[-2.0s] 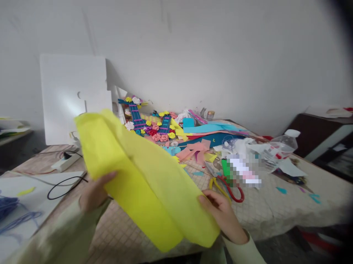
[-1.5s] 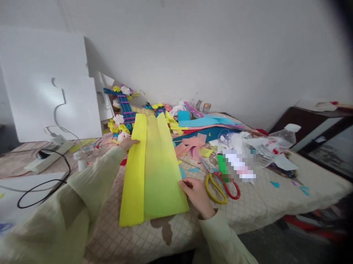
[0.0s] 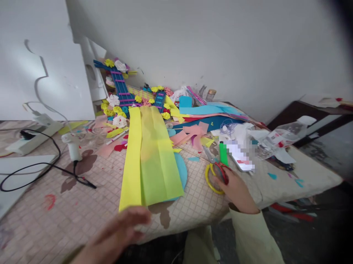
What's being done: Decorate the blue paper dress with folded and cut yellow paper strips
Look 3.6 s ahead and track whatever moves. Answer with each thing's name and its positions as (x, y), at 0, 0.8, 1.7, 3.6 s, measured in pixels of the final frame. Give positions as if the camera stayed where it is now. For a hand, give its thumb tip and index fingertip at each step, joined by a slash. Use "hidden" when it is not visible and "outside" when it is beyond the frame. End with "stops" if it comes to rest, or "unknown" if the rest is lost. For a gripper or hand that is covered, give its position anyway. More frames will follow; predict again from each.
yellow crepe paper sheet: (149, 155) (149, 155) (144, 170) (149, 166)
scissors with red and yellow handles: (214, 169) (209, 211) (187, 206) hidden
left hand: (131, 222)/(134, 206) (154, 208)/(150, 206) (145, 218)/(145, 216) (153, 200)/(155, 184)
right hand: (216, 175)/(218, 166) (193, 206)/(187, 202) (170, 201)/(173, 208) unknown

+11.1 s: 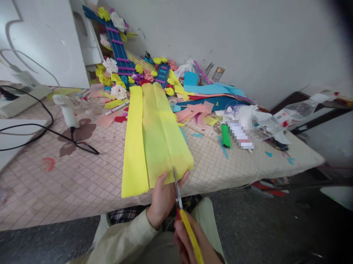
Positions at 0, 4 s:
left hand: (166, 170)/(163, 156) (169, 176)/(176, 168)

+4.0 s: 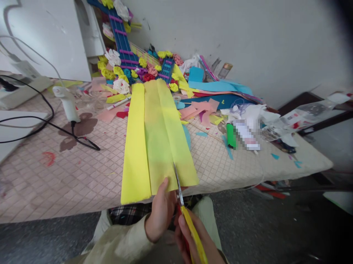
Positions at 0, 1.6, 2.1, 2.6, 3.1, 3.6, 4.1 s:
yellow crepe paper sheet: (156, 142) (155, 142) (155, 143) (155, 145) (154, 145) (154, 147) (154, 148)
left hand: (172, 175)/(179, 168) (174, 180)/(186, 174) (174, 182)/(186, 177) (171, 183)/(173, 172) (172, 184)/(178, 175) unknown

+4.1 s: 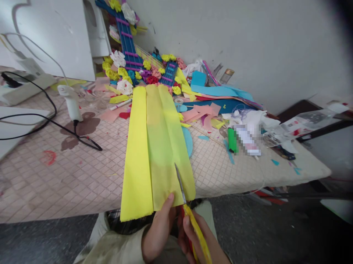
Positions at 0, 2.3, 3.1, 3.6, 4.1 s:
scissors with red and yellow handles: (186, 209) (188, 204) stops
left hand: (175, 191)/(183, 186) (179, 204)/(180, 208) (181, 205)/(183, 210) (181, 207)/(183, 231) (172, 206)/(175, 227)
right hand: (185, 215)/(175, 227) (187, 207)/(174, 220) (184, 210)/(171, 218) unknown

